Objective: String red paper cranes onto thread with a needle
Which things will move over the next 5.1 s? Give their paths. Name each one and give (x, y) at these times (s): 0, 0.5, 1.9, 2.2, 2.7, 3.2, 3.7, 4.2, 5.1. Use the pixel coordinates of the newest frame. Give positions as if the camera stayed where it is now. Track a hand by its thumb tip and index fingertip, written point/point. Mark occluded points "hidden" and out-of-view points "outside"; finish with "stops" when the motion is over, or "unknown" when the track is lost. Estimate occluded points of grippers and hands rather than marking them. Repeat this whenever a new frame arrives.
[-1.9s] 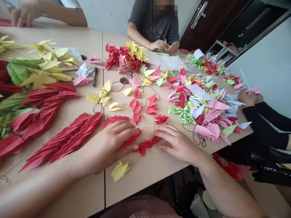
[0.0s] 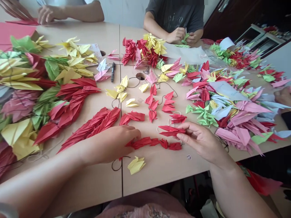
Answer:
red paper crane: (172, 131) (158, 153) stops
red paper crane on white thread: (177, 118) (177, 118) (167, 99) (161, 104) (164, 108) (166, 105) (163, 109) (174, 114) (152, 125)
red paper crane: (135, 116) (135, 116) (140, 119) (145, 118) (142, 114) (138, 115) (144, 125) (153, 141) (141, 123)
left hand: (131, 146)/(136, 146) (137, 132)/(134, 132) (133, 117)/(132, 117) (139, 113)/(134, 115) (137, 111)/(134, 111) (137, 111)/(138, 110) (150, 127)/(151, 122) (162, 140)/(161, 139) (152, 122)/(151, 124)
right hand: (176, 134)/(175, 133) (167, 163)/(162, 154) (166, 106)/(165, 105) (159, 111)/(156, 108) (159, 116)/(160, 110) (161, 112)/(164, 106) (157, 117)/(160, 112) (164, 125)/(169, 120) (155, 129)/(153, 127)

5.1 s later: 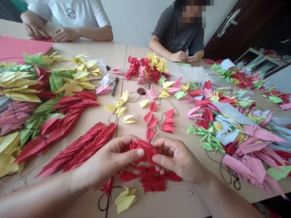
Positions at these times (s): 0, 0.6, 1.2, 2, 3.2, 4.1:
red paper crane on white thread: (148, 151) (147, 149) (215, 145) (206, 128) (153, 148) (196, 136)
red paper crane: (135, 151) (131, 152) (129, 155) (132, 142) (133, 128) (133, 128)
left hand: (147, 150)/(147, 150) (142, 144)/(138, 151) (149, 154)/(144, 162) (141, 138)/(137, 137) (150, 150)/(153, 135) (174, 143)/(175, 118)
right hand: (151, 158)/(149, 153) (153, 162)/(156, 155) (216, 148)/(204, 140) (210, 129)/(203, 124) (154, 160)/(149, 136) (199, 145)/(190, 132)

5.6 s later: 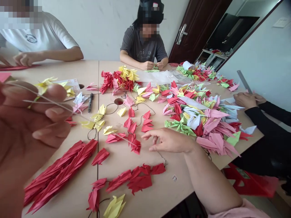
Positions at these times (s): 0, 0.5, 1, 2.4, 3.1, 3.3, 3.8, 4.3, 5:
red paper crane on white thread: hidden hidden (86, 169) (84, 161) (90, 160) (88, 161) (81, 162) (88, 161) (134, 129)
thin wire needle: (162, 157) (158, 152) (150, 143) (134, 114) (135, 105) (135, 108) (128, 104) (112, 109) (115, 121)
right hand: (150, 149)/(145, 142) (163, 154)/(158, 156) (149, 138)/(149, 138) (133, 119)/(126, 112) (137, 105)/(132, 100) (134, 107)/(129, 103) (123, 110)/(118, 102) (90, 142)/(97, 139) (127, 111)/(130, 119)

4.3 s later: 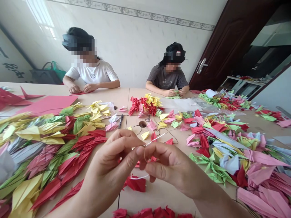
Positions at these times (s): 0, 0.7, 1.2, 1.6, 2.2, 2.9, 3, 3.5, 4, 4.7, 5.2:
red paper crane on white thread: (137, 183) (170, 160) (174, 180) (157, 181) (158, 185) (158, 173) (159, 171) (189, 179) (166, 175) (156, 178) (156, 178)
red paper crane: (140, 163) (140, 163) (140, 163) (140, 163) (140, 163) (140, 163) (140, 163) (140, 163) (143, 162) (150, 159) (152, 158)
thin wire needle: (155, 139) (152, 149) (151, 154) (159, 162) (163, 150) (227, 120) (239, 107) (246, 103) (198, 108) hidden hidden
left hand: (144, 149)/(147, 156) (137, 151)/(136, 163) (142, 152)/(141, 164) (149, 161)/(153, 171) (153, 157)/(154, 166) (157, 161)/(154, 168) (156, 159)/(154, 165) (137, 164)/(139, 160) unknown
right hand: (143, 167)/(141, 163) (164, 142)/(166, 149) (165, 151)/(173, 156) (146, 171)/(153, 174) (168, 144)/(167, 150) (220, 105)/(225, 115) (221, 104)/(227, 115) (222, 109)/(226, 119) (201, 124)/(191, 107) (155, 154)/(155, 151) (158, 157)/(161, 158)

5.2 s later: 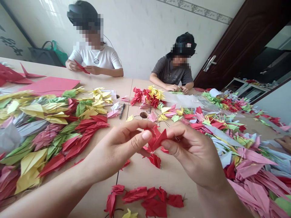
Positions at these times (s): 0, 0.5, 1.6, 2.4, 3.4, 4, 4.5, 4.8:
red paper crane: (156, 139) (160, 135) (158, 132) (146, 120) (144, 116) (148, 120) (145, 117) (143, 114)
thin wire needle: hidden hidden hidden (163, 120) (153, 144) (154, 147) (156, 141) (153, 137)
left hand: (153, 132)/(158, 127) (149, 133)/(152, 124) (154, 141)/(157, 127) (148, 132)/(155, 124) (140, 132)/(150, 120) (142, 142)/(156, 131) (141, 139)/(154, 127) (138, 138)/(153, 125)
right hand: (161, 140)/(163, 142) (166, 136)/(167, 138) (159, 133)/(160, 136) (168, 125)/(163, 122) (157, 147)/(154, 149) (153, 140)/(151, 144) (154, 139)/(153, 143) (152, 138)/(152, 145)

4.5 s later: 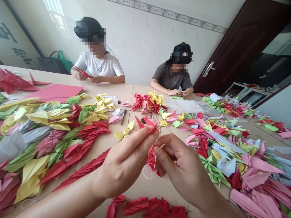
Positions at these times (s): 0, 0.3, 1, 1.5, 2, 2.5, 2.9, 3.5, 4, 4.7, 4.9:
red paper crane: (146, 125) (146, 125) (145, 128) (141, 131) (142, 134) (146, 142) (145, 141) (145, 140) (148, 143) (144, 137) (148, 141)
thin wire needle: (157, 148) (154, 144) (152, 142) (153, 144) (154, 144) (153, 151) (152, 157) hidden hidden (155, 150) (156, 149)
left hand: (143, 147)/(155, 134) (140, 146)/(154, 133) (139, 126)/(140, 123) (143, 128)/(138, 125) (147, 136)/(142, 124) (148, 146)/(150, 130) (147, 145)/(146, 130) (148, 144)/(145, 130) (151, 146)/(148, 133) (144, 129)/(140, 123) (150, 135)/(145, 126)
right hand: (155, 147)/(154, 151) (153, 146)/(153, 152) (153, 146)/(152, 153) (155, 147)/(153, 154) (156, 146)/(157, 155) (157, 151)/(153, 159) (155, 149)/(153, 158) (156, 150)/(153, 157) (155, 151)/(154, 161) (156, 152)/(161, 149) (155, 153)/(161, 151)

